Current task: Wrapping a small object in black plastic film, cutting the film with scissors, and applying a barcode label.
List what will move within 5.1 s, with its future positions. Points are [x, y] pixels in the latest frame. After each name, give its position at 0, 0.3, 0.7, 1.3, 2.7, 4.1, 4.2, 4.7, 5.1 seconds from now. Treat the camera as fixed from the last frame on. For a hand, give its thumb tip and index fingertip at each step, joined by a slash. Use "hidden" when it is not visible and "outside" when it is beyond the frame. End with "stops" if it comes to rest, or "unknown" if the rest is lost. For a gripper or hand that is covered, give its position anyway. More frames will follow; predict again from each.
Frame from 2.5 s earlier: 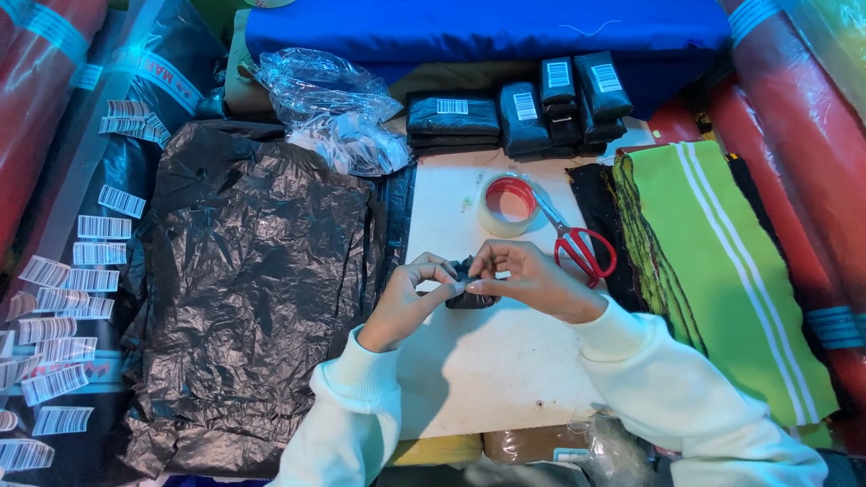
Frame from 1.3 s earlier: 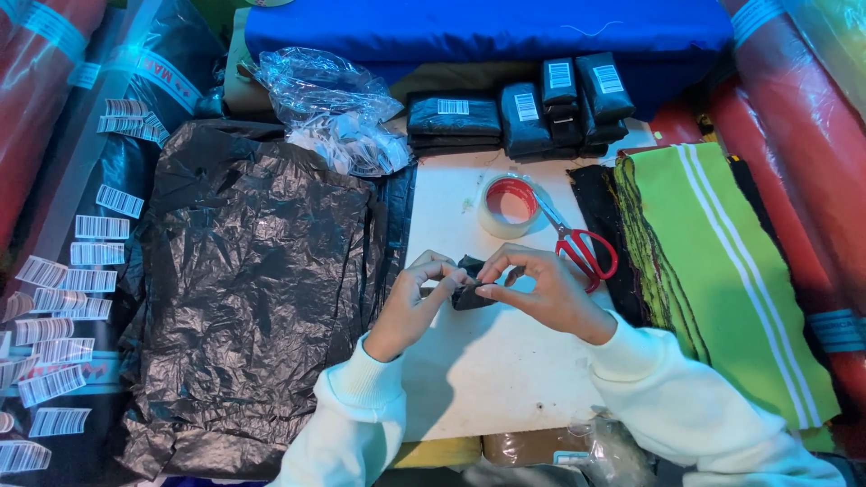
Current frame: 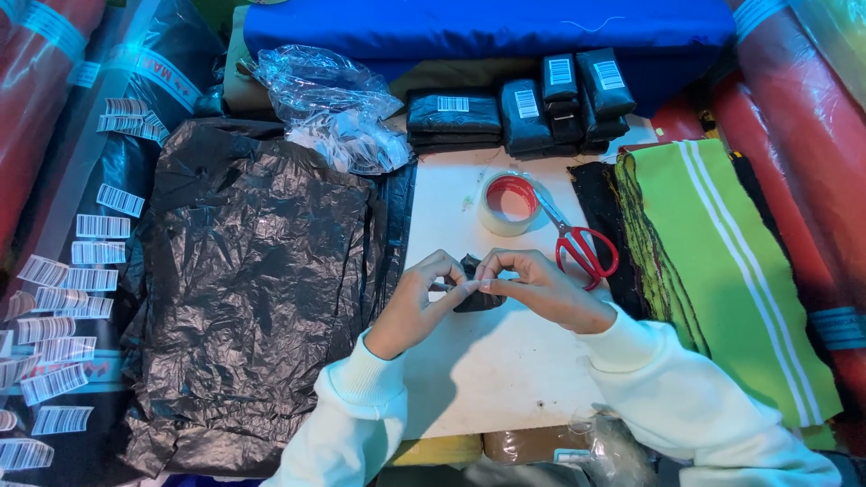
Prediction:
small package wrapped in black plastic film: [475, 287] [472, 287] [473, 283] [471, 268] [465, 280] [466, 287] [471, 291] [471, 296] [477, 309]
left hand: [469, 281]/[465, 295] [462, 278]/[455, 293] [463, 270]/[460, 267] [467, 306]/[484, 272] [463, 312]/[466, 296] [465, 308]/[458, 302] [464, 309]/[457, 302] [457, 308]/[459, 298] [474, 325]/[476, 320]
right hand: [481, 285]/[484, 291] [473, 299]/[476, 279] [477, 299]/[475, 282] [478, 270]/[478, 254] [554, 173]/[551, 171] [470, 257]/[463, 262] [461, 274]/[450, 245] [459, 310]/[463, 248] [494, 310]/[481, 267]

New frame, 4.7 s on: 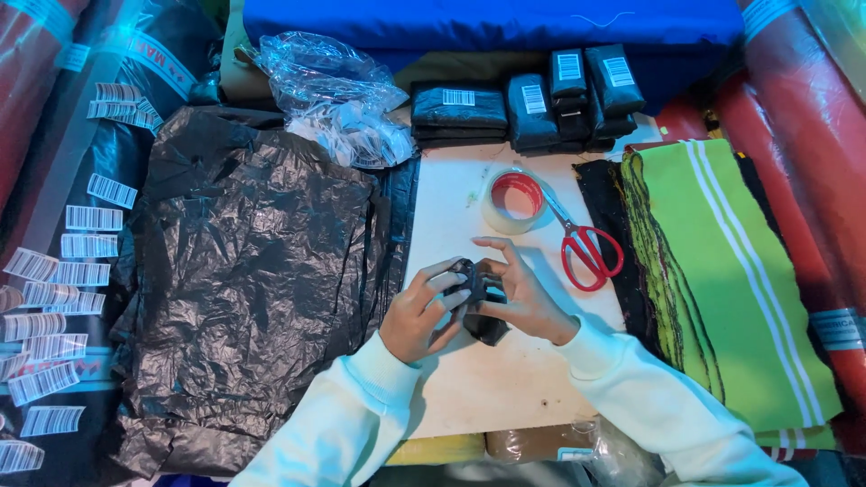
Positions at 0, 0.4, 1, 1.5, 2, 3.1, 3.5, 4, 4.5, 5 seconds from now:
small package wrapped in black plastic film: [476, 295] [484, 309] [485, 308] [485, 309] [481, 303] [484, 301] [486, 306] [486, 308] [487, 309] [492, 304]
left hand: [462, 308]/[465, 298] [480, 325]/[484, 320] [477, 330]/[483, 326] [479, 328]/[483, 323] [470, 316]/[478, 305] [484, 290]/[475, 264] [481, 288]/[483, 281] [485, 289]/[492, 270] [481, 290]/[487, 284] [496, 286]/[498, 287]
right hand: [464, 309]/[468, 246] [501, 310]/[488, 266] [500, 293]/[493, 274] [506, 296]/[502, 302] [489, 302]/[495, 253] [514, 287]/[513, 258] [512, 283]/[514, 257] [501, 295]/[505, 261] [505, 296]/[508, 251] [511, 276]/[518, 250]

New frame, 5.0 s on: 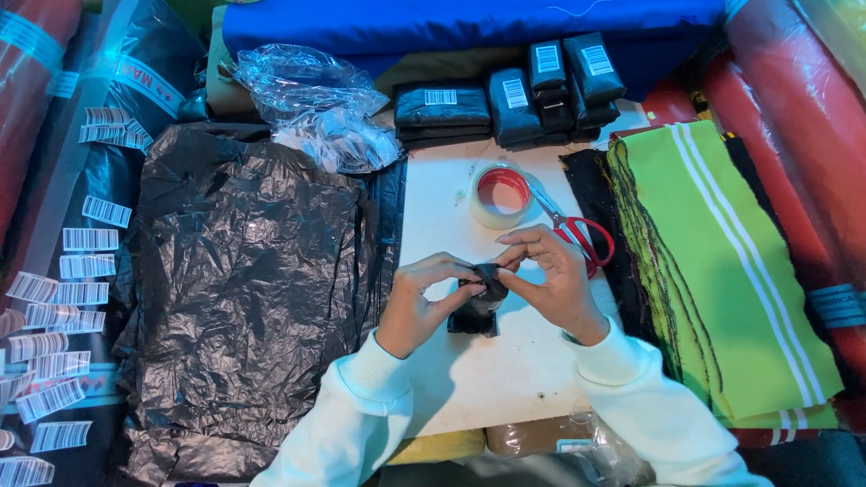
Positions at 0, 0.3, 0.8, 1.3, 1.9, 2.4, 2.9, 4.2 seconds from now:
left hand: [478, 281]/[481, 282] [480, 280]/[482, 281] [481, 275]/[481, 272] [478, 269]/[477, 272] [475, 267]/[479, 267] [471, 265]/[467, 269] [476, 263]/[482, 266] [479, 267]/[476, 259]
right hand: [495, 270]/[500, 245] [497, 268]/[500, 239] [492, 250]/[496, 225] [492, 240]/[495, 223] [491, 254]/[495, 221] [513, 264]/[507, 242] [498, 269]/[495, 242] [496, 263]/[503, 235]

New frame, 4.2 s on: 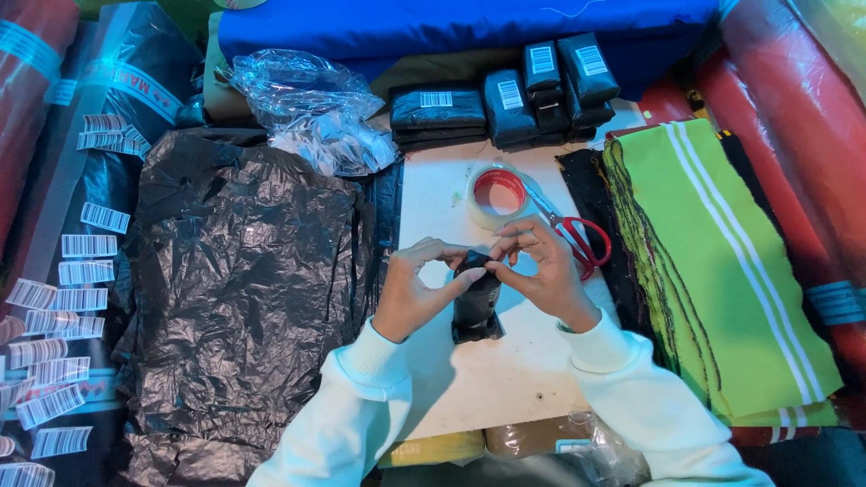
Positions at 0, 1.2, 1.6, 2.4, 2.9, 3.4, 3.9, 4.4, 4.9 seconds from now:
left hand: [474, 269]/[471, 261] [470, 259]/[469, 251] [470, 267]/[474, 260] [471, 271]/[477, 262] [471, 273]/[477, 266] [470, 274]/[476, 265] [467, 280]/[472, 272] [484, 305]/[476, 273] [482, 305]/[480, 291]
right hand: [492, 264]/[498, 237] [489, 263]/[497, 234] [490, 257]/[491, 228] [488, 262]/[479, 233] [484, 263]/[486, 231] [485, 271]/[483, 254] [483, 278]/[486, 264] [495, 292]/[489, 291] [494, 311]/[491, 301]

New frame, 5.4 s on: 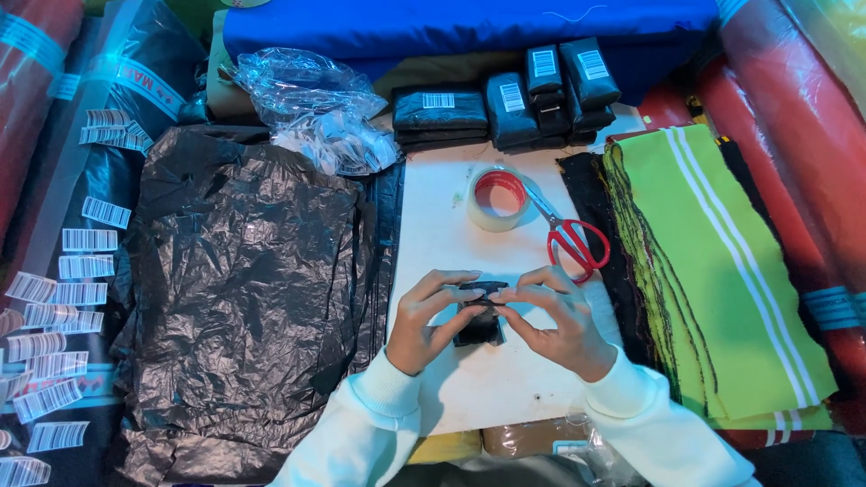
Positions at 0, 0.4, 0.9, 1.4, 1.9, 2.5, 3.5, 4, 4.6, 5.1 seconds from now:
left hand: [481, 305]/[482, 294] [485, 309]/[474, 309] [481, 314]/[474, 319] [484, 322]/[483, 320] [484, 315]/[481, 316] [479, 322]/[482, 323] [479, 326]/[486, 328] [484, 317]/[480, 315] [472, 304]/[449, 287] [458, 297]/[442, 283]
right hand: [503, 306]/[503, 291] [512, 301]/[507, 295] [523, 308]/[500, 310] [500, 306]/[500, 309] [494, 303]/[496, 305] [497, 295]/[494, 304] [491, 300]/[483, 287] [486, 305]/[484, 290] [478, 322]/[477, 274] [478, 314]/[480, 275]

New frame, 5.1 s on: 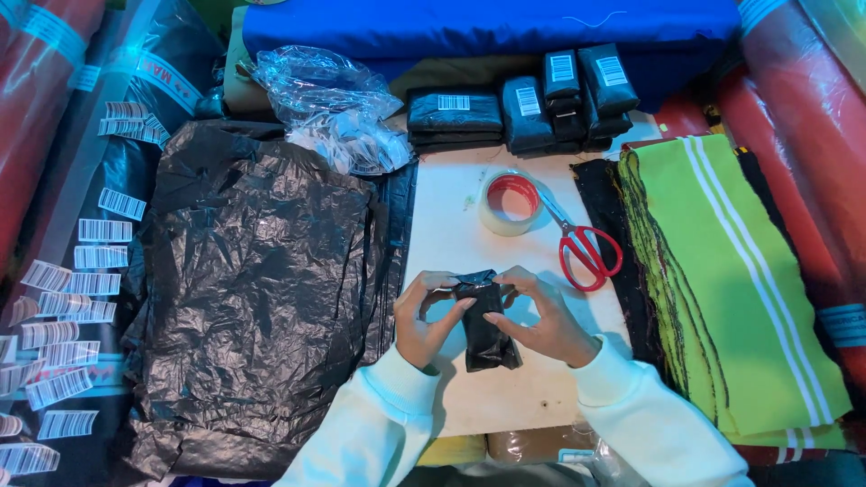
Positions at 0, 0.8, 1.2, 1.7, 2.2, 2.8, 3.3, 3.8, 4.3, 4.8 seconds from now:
small package wrapped in black plastic film: [486, 321] [488, 291] [484, 284] [474, 276] [471, 277] [475, 275] [469, 288] [469, 292] [491, 298] [494, 308]
left hand: [470, 299]/[455, 284] [495, 311]/[486, 317] [488, 325]/[472, 342] [482, 314]/[468, 343] [483, 314]/[464, 344] [477, 311]/[472, 347] [425, 267]/[469, 250] [433, 256]/[477, 259] [486, 300]/[489, 250] [511, 321]/[471, 283]
right hand: [489, 316]/[492, 277] [503, 268]/[519, 225] [499, 267]/[512, 231] [473, 310]/[476, 320] [474, 308]/[477, 323] [485, 305]/[487, 323] [481, 304]/[493, 308] [481, 301]/[491, 311] [502, 310]/[485, 287] [495, 311]/[496, 293]

